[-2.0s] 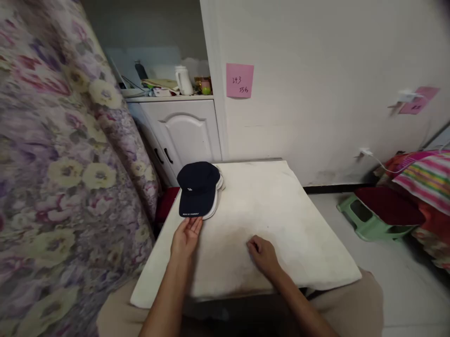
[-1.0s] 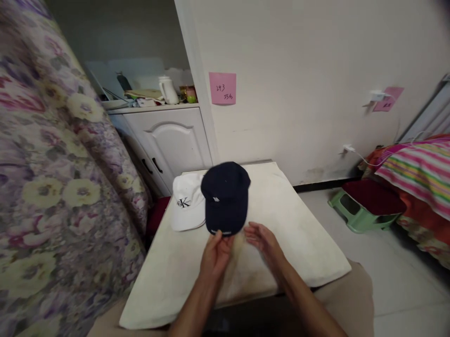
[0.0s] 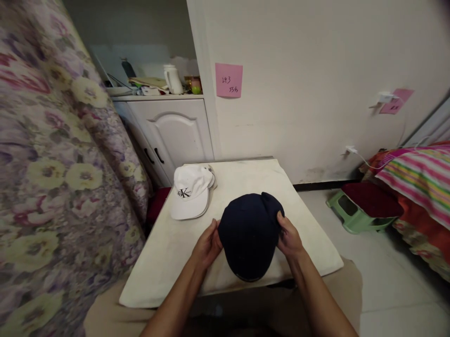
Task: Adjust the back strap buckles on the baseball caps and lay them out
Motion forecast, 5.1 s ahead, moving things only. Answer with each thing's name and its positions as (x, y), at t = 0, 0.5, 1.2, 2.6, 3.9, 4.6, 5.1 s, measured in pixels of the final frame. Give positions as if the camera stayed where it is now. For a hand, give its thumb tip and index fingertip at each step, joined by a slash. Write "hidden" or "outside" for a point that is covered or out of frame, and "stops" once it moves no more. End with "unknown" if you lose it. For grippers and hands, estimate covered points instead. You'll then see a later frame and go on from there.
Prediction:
navy baseball cap: (250, 234) (245, 228) (250, 285) (255, 300) (260, 335) (259, 333) (258, 332)
left hand: (220, 218)/(228, 222) (212, 220)/(220, 208) (213, 264)/(218, 264) (228, 299)/(234, 281) (251, 295)/(249, 302) (249, 291)/(248, 299) (248, 296)/(247, 297)
right hand: (277, 211)/(265, 210) (281, 222)/(269, 213) (293, 280)/(288, 282) (293, 295)/(281, 280) (252, 294)/(252, 280) (245, 293)/(250, 285) (251, 290)/(254, 286)

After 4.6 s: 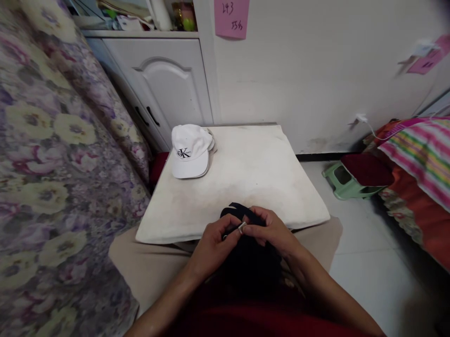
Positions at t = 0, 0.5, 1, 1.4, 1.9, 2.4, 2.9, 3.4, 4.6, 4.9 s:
left hand: (245, 228)/(244, 235) (244, 231)/(243, 233) (232, 232)/(236, 227) (232, 230)/(235, 230) (234, 235)/(235, 233) (236, 234)/(235, 235) (239, 235)/(237, 235) (239, 237)/(240, 234) (243, 231)/(241, 229) (244, 231)/(241, 229)
right hand: (241, 229)/(246, 225) (247, 227)/(250, 225) (285, 187)/(272, 197) (259, 202)/(255, 213) (244, 224)/(247, 235) (243, 231)/(245, 242) (244, 233)/(247, 242) (245, 235)/(253, 244) (254, 226)/(250, 224) (252, 227)/(250, 225)

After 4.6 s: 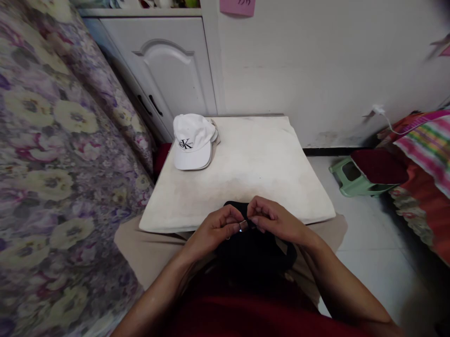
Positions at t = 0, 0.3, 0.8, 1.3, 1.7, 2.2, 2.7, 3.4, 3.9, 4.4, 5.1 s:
left hand: (244, 226)/(241, 224) (245, 226)/(241, 224) (246, 228)/(238, 226) (241, 223)/(241, 235) (242, 226)/(241, 235) (239, 231)/(238, 239) (238, 222)/(236, 236) (240, 230)/(242, 234) (238, 224)/(234, 233) (242, 223)/(235, 233) (244, 231)/(238, 235)
right hand: (255, 222)/(251, 220) (253, 223)/(251, 220) (248, 223)/(245, 222) (248, 234)/(246, 227) (250, 232)/(247, 227) (253, 233)/(250, 228) (252, 233)/(249, 227) (254, 233)/(251, 229) stops

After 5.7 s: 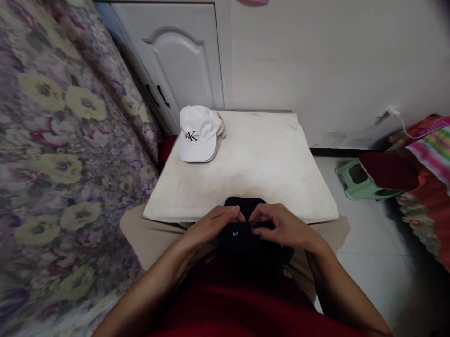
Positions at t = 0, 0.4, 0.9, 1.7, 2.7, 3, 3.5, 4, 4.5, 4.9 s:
left hand: (241, 208)/(245, 227) (248, 217)/(247, 231) (249, 227)/(251, 231) (254, 228)/(249, 236) (254, 230)/(247, 238) (253, 228)/(247, 236) (249, 229)/(250, 236) (248, 218)/(247, 228) (251, 224)/(248, 230) (247, 224)/(247, 228)
right hand: (257, 232)/(253, 227) (256, 232)/(251, 226) (256, 226)/(257, 228) (254, 226)/(257, 229) (251, 231)/(255, 225) (252, 229)/(253, 223) (252, 225)/(255, 222) (253, 222)/(256, 219) stops

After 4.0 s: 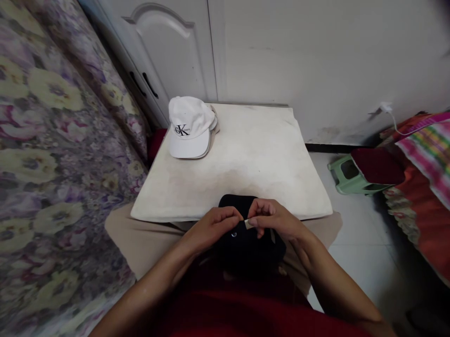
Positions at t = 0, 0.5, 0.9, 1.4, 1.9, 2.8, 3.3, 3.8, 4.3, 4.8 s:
left hand: (243, 219)/(242, 229) (246, 226)/(242, 232) (242, 226)/(242, 229) (236, 225)/(241, 223) (242, 214)/(248, 209) (239, 214)/(241, 210) (242, 214)/(245, 209) stops

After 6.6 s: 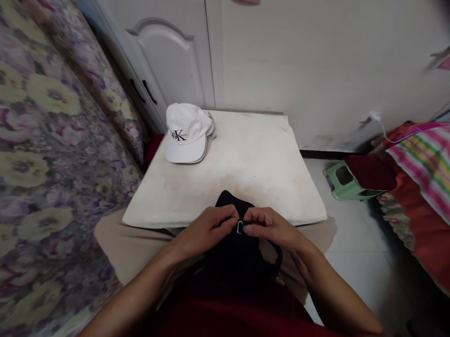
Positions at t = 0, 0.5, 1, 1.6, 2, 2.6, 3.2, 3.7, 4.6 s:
navy baseball cap: (240, 247) (240, 246) (240, 248) (238, 245) (242, 245) (247, 249) (252, 231) (243, 196) (237, 190)
left hand: (239, 219)/(234, 231) (242, 218)/(236, 233) (242, 220)/(231, 234) (240, 225)/(233, 231) (240, 209)/(236, 219) (245, 216)/(234, 224) (234, 185)/(239, 183) (223, 159)/(229, 159) (217, 162)/(225, 162)
right hand: (243, 230)/(246, 231) (243, 225)/(249, 230) (240, 231)/(246, 232) (251, 223)/(250, 228) (251, 208)/(255, 214) (275, 196)/(280, 212) (276, 170)/(271, 178) (267, 172)/(263, 170) (260, 167)/(255, 166)

